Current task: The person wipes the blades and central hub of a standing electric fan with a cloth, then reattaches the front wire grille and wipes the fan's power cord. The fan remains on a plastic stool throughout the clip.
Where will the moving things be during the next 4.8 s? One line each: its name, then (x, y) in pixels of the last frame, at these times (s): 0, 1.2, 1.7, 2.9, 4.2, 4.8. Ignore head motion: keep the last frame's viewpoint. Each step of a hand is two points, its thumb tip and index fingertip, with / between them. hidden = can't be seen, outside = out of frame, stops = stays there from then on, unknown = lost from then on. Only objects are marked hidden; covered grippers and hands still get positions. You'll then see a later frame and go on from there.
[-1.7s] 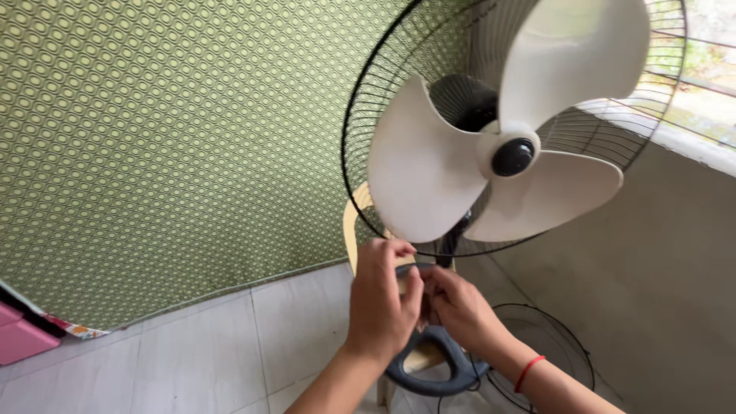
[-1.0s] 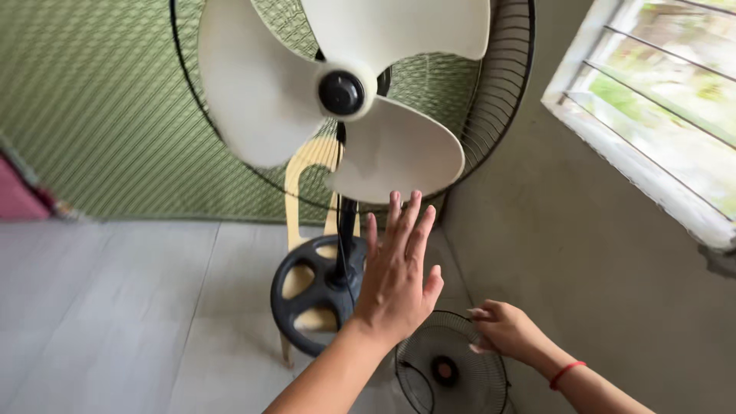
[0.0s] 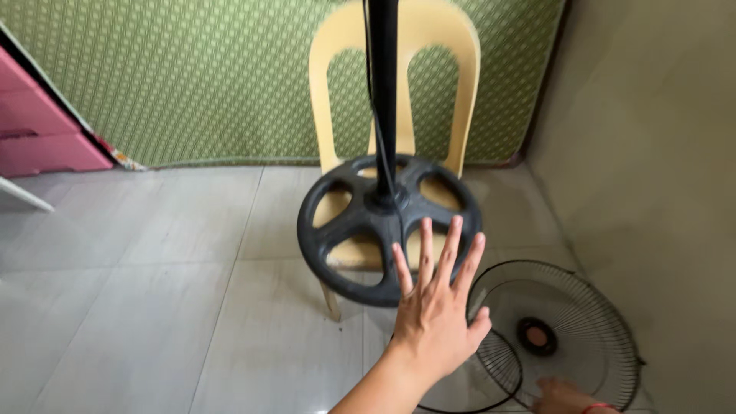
black wire front fan grille with orange cap: (550, 337) (598, 370) (601, 411) (453, 399) (338, 372) (345, 355)
small pinkish-brown cloth: hidden hidden (647, 351) (461, 238) (306, 220) (320, 221)
left hand: (486, 314)/(478, 233) (537, 333)/(510, 262) (505, 311)/(480, 259) (355, 289)/(369, 323) (275, 234)/(293, 239) (286, 239)/(304, 237)
right hand: (528, 388)/(528, 380) (614, 355)/(603, 350) (622, 343)/(585, 320) (450, 237)/(445, 237) (293, 233)/(286, 216) (306, 234)/(302, 218)

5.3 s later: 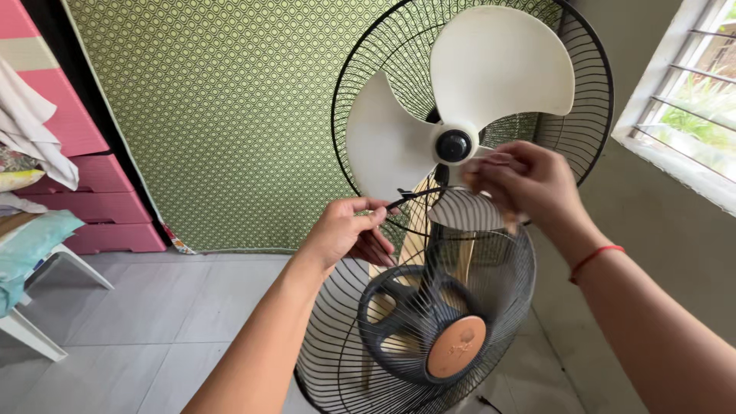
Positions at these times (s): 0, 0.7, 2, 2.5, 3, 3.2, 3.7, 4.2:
black wire front fan grille with orange cap: (425, 315) (414, 307) (427, 294) (420, 293) (411, 305) (403, 301) (431, 302) (428, 293)
small pinkish-brown cloth: (497, 190) (448, 209) (480, 155) (473, 139) (453, 151) (480, 168) (458, 150) (551, 144)
left hand: (385, 208)/(398, 211) (347, 227)/(361, 238) (340, 188)/(339, 224) (335, 194)/(333, 230) (318, 205)/(313, 239) (298, 211)/(300, 243) (393, 191)/(389, 210) (373, 177)/(378, 206)
right hand: (487, 169)/(491, 160) (435, 178)/(454, 208) (484, 161)/(479, 152) (468, 134)/(464, 139) (451, 148)/(457, 160) (470, 161)/(462, 163) (442, 155)/(443, 163) (570, 100)/(529, 122)

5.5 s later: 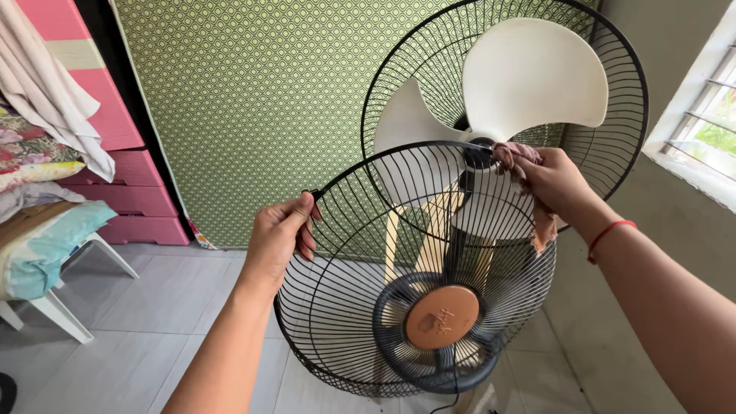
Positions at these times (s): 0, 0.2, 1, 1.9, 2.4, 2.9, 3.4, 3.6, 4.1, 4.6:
black wire front fan grille with orange cap: (420, 278) (430, 286) (442, 292) (412, 284) (420, 295) (418, 295) (403, 284) (410, 285) (423, 287) (423, 311)
small pinkish-brown cloth: (528, 182) (534, 184) (465, 193) (554, 184) (487, 166) (479, 155) (506, 180) (487, 173) (461, 159) hidden
left hand: (309, 195)/(320, 221) (308, 208)/(326, 225) (411, 189)/(411, 212) (327, 193)/(339, 218) (333, 198)/(344, 223) (328, 203)/(340, 227) (280, 203)/(295, 225) (288, 206)/(304, 228) (302, 221)/(304, 223) (391, 195)/(391, 221)
right hand: (513, 157)/(506, 168) (515, 158)/(502, 163) (455, 196)/(442, 176) (573, 144)/(563, 138) (479, 166)/(480, 166) (480, 138)/(460, 159) (514, 163)/(495, 169) (492, 157)/(475, 158) (458, 152)/(457, 165) (414, 157)/(407, 170)

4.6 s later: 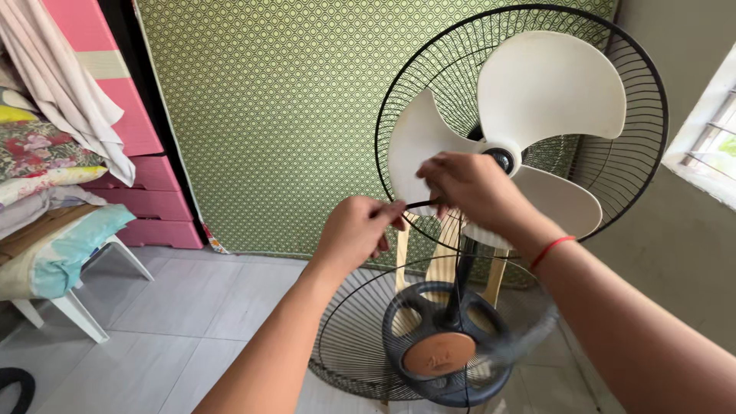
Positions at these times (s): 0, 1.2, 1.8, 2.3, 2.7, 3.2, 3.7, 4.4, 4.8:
black wire front fan grille with orange cap: (435, 320) (406, 301) (431, 304) (439, 315) (415, 320) (399, 314) (425, 310) (439, 308) (417, 317)
small pinkish-brown cloth: hidden (525, 177) (480, 161) (415, 181) (453, 201) (484, 204) (502, 177) (428, 179) (448, 202)
left hand: (403, 203)/(402, 229) (312, 208)/(319, 236) (314, 225)/(324, 251) (394, 202)/(395, 221) (370, 208)/(374, 232) (331, 211)/(338, 231) (301, 222)/(314, 245) (403, 205)/(395, 210) (381, 203)/(380, 229)
right hand: (426, 165)/(419, 179) (551, 153)/(519, 159) (468, 154)/(463, 169) (406, 178)/(408, 186) (447, 195)/(435, 188) (479, 204)/(471, 204) (498, 174)/(499, 193) (428, 176)/(429, 179) (444, 190)/(434, 184)

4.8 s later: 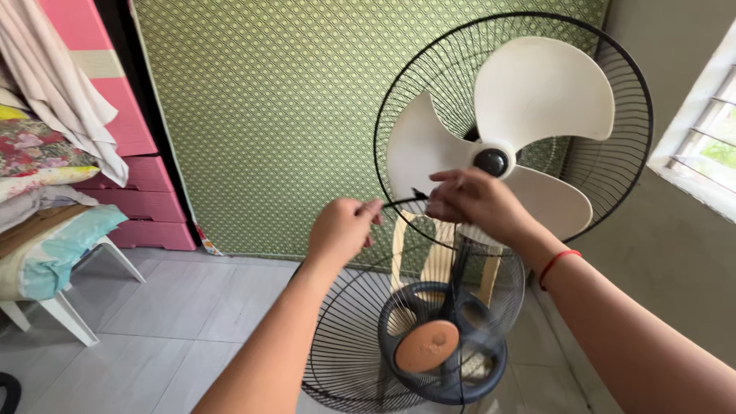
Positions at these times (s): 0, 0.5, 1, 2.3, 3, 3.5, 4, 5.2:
black wire front fan grille with orange cap: (416, 313) (425, 318) (448, 311) (483, 331) (466, 331) (465, 346) (476, 354) (553, 374)
small pinkish-brown cloth: (446, 201) (527, 193) (596, 229) (649, 305) (597, 300) (583, 236) hidden (572, 222)
left hand: (381, 202)/(379, 228) (359, 216)/(363, 238) (346, 210)/(353, 237) (327, 277)/(338, 293) (299, 285)/(342, 266) (301, 281)/(349, 268) (347, 260)/(397, 258) (483, 221)/(531, 252)
right hand: (443, 189)/(432, 183) (528, 174)/(519, 176) (632, 212)/(598, 209) (658, 277)/(639, 281) (593, 273)/(585, 280) (584, 216)/(577, 213) (454, 286)/(443, 250) (577, 207)/(561, 200)

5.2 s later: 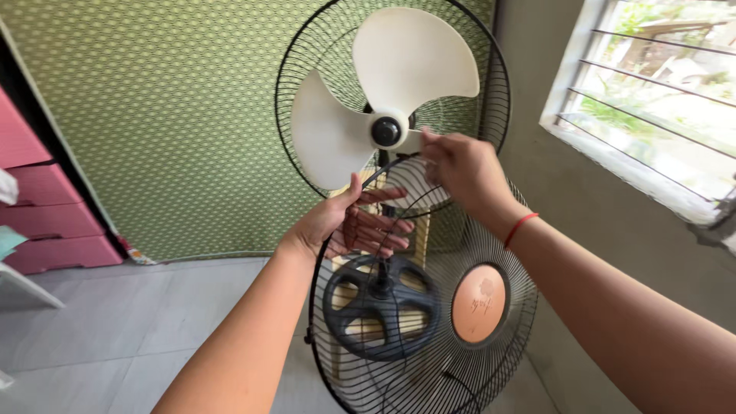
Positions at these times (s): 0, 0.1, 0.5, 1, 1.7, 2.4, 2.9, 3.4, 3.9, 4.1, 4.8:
black wire front fan grille with orange cap: (430, 294) (433, 297) (443, 299) (441, 289) (421, 282) (394, 190) (404, 190) (405, 227) (387, 244) (383, 242) (383, 184)
small pinkish-brown cloth: (435, 163) (476, 167) (541, 195) (473, 189) (490, 165) (543, 191) (552, 167) (524, 137) (454, 128) (451, 121) (529, 152)
left hand: (353, 172)/(403, 194) (350, 177)/(399, 202) (342, 180)/(391, 206) (390, 181)/(392, 179) (388, 174)/(384, 203) (262, 134)/(274, 158) (260, 164)/(272, 183) (256, 162)/(246, 152) (379, 137)/(367, 148) (359, 128)/(349, 155) (257, 109)/(265, 141)
right hand: (435, 149)/(424, 145) (477, 132)/(469, 137) (525, 154)/(521, 179) (464, 158)/(469, 191) (483, 128)/(491, 136) (554, 166)/(549, 179) (550, 137)/(557, 148) (508, 130)/(513, 139) (432, 130)/(438, 136) (438, 122)/(441, 124) (524, 124)/(537, 144)

